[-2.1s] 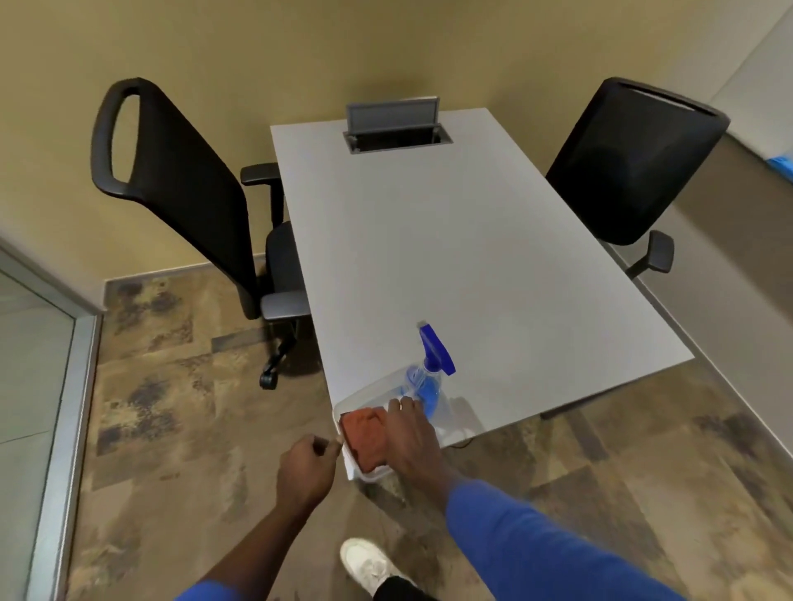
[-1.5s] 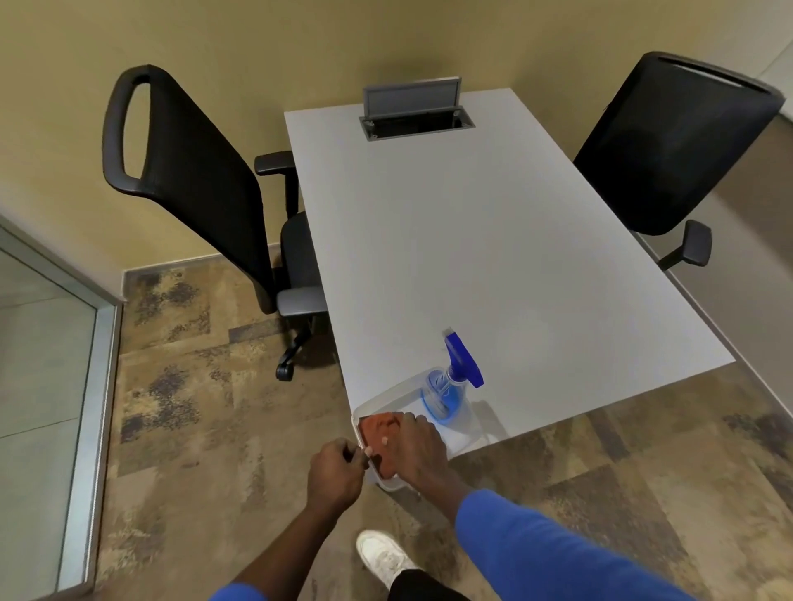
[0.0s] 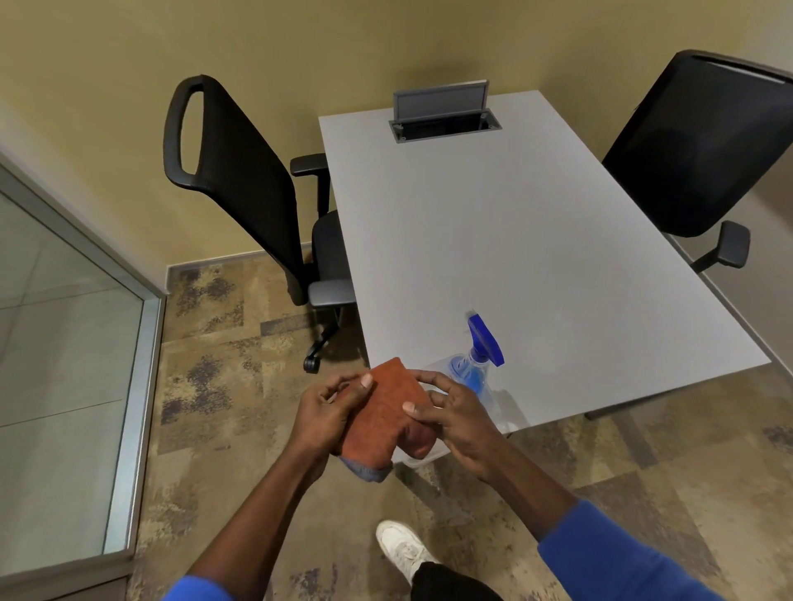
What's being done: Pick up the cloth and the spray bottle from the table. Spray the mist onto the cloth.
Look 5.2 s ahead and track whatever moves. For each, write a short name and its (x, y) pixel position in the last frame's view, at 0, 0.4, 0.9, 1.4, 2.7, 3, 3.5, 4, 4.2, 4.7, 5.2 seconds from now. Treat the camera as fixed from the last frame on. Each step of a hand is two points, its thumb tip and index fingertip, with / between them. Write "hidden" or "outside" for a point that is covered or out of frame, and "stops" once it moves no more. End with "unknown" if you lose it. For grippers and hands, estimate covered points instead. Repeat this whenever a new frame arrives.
orange cloth: (385, 419) (394, 428) (370, 420) (384, 430) (358, 403) (353, 388) (321, 391) (298, 393) (294, 394) (299, 391) (328, 402)
blue spray bottle: (473, 362) (473, 362) (473, 362) (473, 362) (481, 357) (453, 392) (413, 424) (406, 422) (400, 426) (419, 395) (462, 376)
left hand: (369, 376)/(371, 366) (388, 403)/(364, 414) (343, 349)/(359, 381) (385, 442)/(391, 415) (323, 371)/(340, 367) (317, 358)/(335, 353) (283, 365)/(306, 357) (254, 376)/(276, 363) (248, 377)/(269, 363) (255, 374)/(275, 361) (288, 382)/(306, 369)
right hand: (401, 400)/(410, 373) (408, 399)/(412, 387) (405, 422)/(411, 411) (417, 401)/(424, 393) (471, 340)/(480, 306) (424, 380)/(421, 352) (350, 417)/(365, 394) (340, 413)/(354, 385) (335, 422)/(347, 395) (387, 376)/(384, 345) (452, 357)/(455, 336)

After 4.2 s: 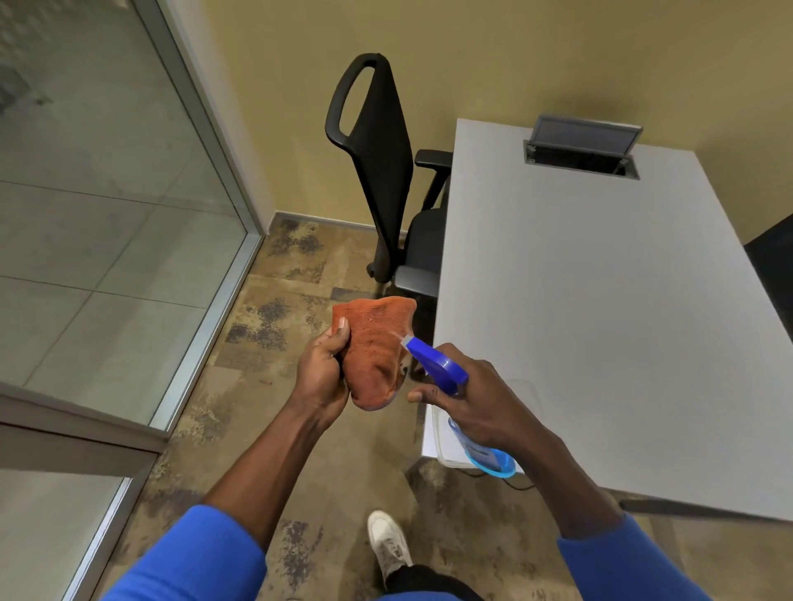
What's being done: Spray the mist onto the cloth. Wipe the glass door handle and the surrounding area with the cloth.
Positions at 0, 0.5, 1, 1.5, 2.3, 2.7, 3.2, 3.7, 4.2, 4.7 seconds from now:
orange cloth: (374, 351) (379, 349) (402, 370) (395, 391) (297, 463) (100, 582) outside outside outside outside
blue spray bottle: (466, 416) (493, 395) (532, 399) (529, 404) (518, 417) (518, 417) hidden hidden hidden hidden
left hand: (343, 320)/(363, 315) (349, 320)/(368, 316) (374, 338)/(393, 333) (367, 358)/(387, 352) (264, 426)/(292, 420) (56, 521)/(105, 506) outside outside outside outside
right hand: (411, 387)/(428, 368) (472, 366)/(476, 338) (528, 377)/(539, 358) (526, 377)/(538, 367) (374, 456)/(391, 426) (85, 583)/(118, 520) outside outside outside outside

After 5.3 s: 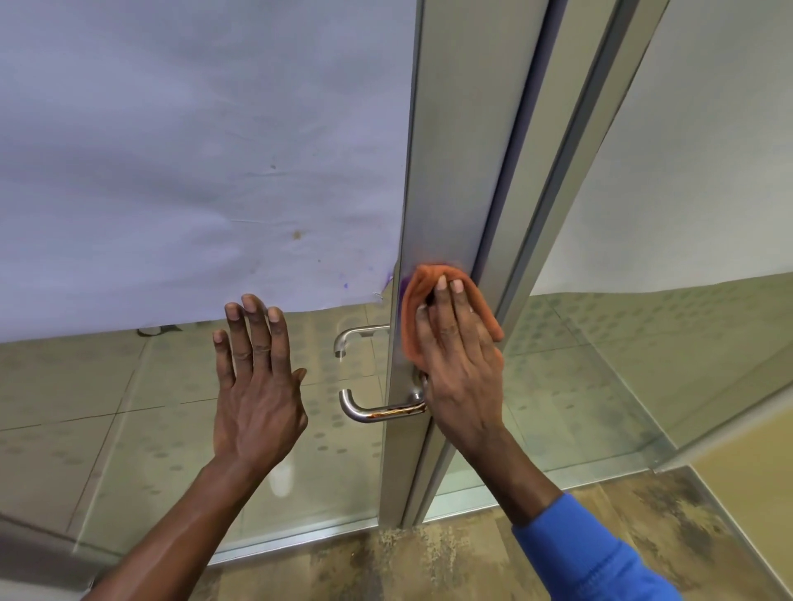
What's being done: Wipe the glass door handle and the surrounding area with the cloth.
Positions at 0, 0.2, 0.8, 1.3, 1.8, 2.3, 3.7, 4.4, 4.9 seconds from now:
orange cloth: (442, 307) (434, 329) (436, 335) (438, 313) (430, 316) (430, 324) (436, 299) (440, 285) (427, 287)
right hand: (441, 350)/(434, 294) (434, 360)/(411, 312) (439, 375)/(425, 320) (438, 359)/(431, 297) (432, 349)/(410, 297) (427, 364)/(418, 310) (431, 350)/(444, 282) (425, 331)/(433, 265) (425, 337)/(418, 269)

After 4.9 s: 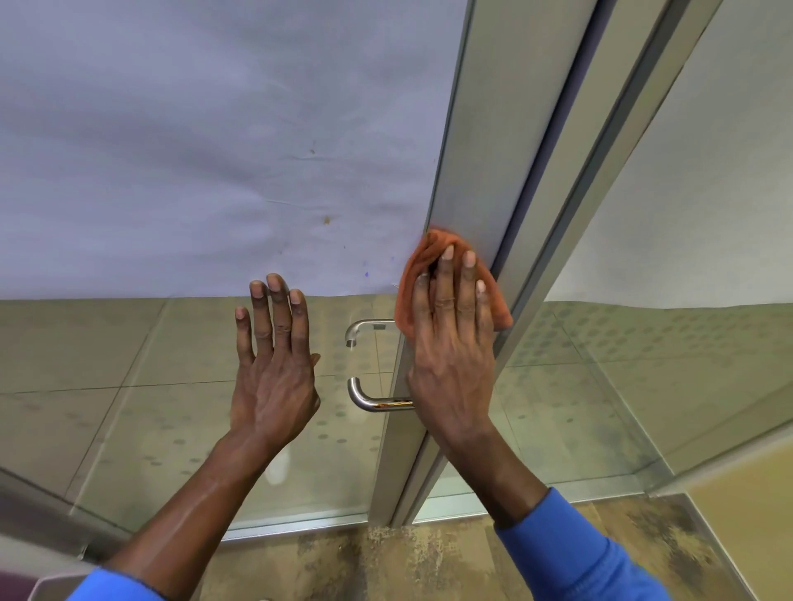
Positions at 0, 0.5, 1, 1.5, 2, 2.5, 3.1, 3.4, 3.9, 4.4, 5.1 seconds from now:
orange cloth: (446, 283) (444, 291) (443, 299) (461, 306) (460, 354) (447, 358) (467, 308) (455, 355) (445, 359) (448, 334) (460, 310)
right hand: (439, 332)/(439, 264) (431, 335)/(435, 272) (436, 347)/(433, 278) (447, 356)/(464, 289) (468, 391)/(456, 341) (448, 380)/(418, 342) (469, 336)/(472, 290) (462, 383)/(456, 343) (445, 377)/(422, 342) (441, 357)/(429, 316) (451, 341)/(461, 291)

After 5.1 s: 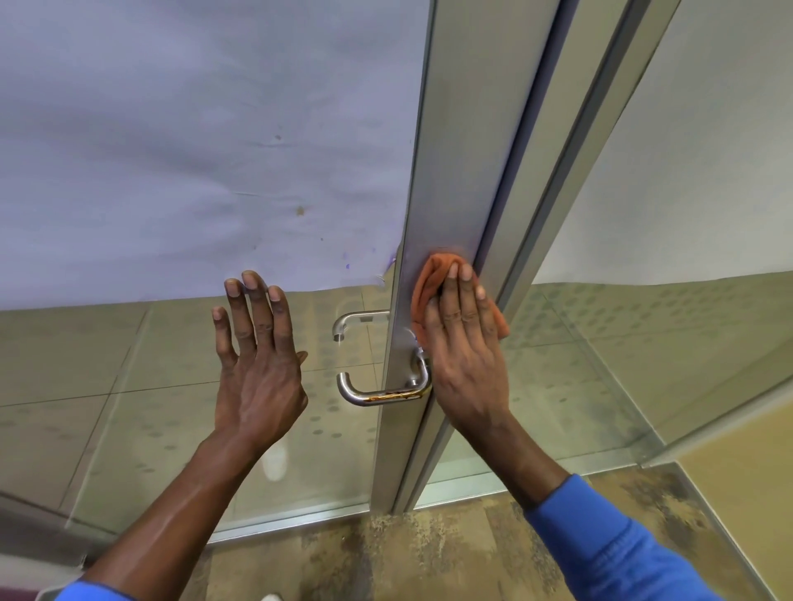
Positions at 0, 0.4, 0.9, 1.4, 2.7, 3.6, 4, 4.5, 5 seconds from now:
orange cloth: (447, 297) (444, 307) (437, 343) (431, 311) (439, 311) (433, 373) (375, 399) (435, 387) (363, 433)
right hand: (440, 330)/(447, 279) (449, 335)/(454, 288) (439, 373)/(428, 327) (433, 344)/(428, 289) (440, 348)/(443, 294) (432, 437)/(406, 367) (343, 454)/(336, 383) (414, 428)/(417, 373) (374, 432)/(392, 393)

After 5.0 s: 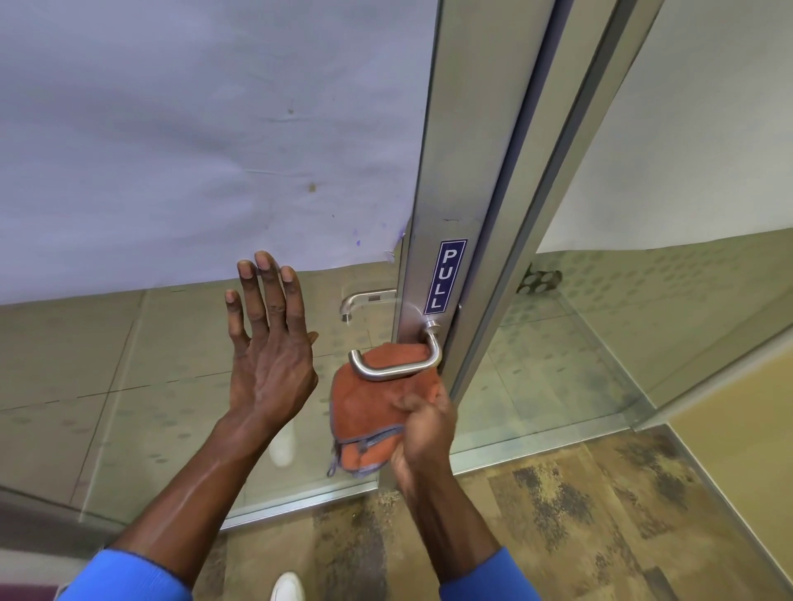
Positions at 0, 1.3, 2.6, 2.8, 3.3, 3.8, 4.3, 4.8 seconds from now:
orange cloth: (378, 406) (392, 369) (415, 377) (405, 386) (386, 402) (445, 382) (393, 394) (396, 390)
right hand: (389, 405)/(404, 367) (368, 422)/(348, 358) (420, 371)/(442, 337) (421, 364)/(425, 348) (393, 413)/(399, 378) (445, 395)/(468, 363) (406, 390)/(414, 374) (421, 374)/(430, 367)

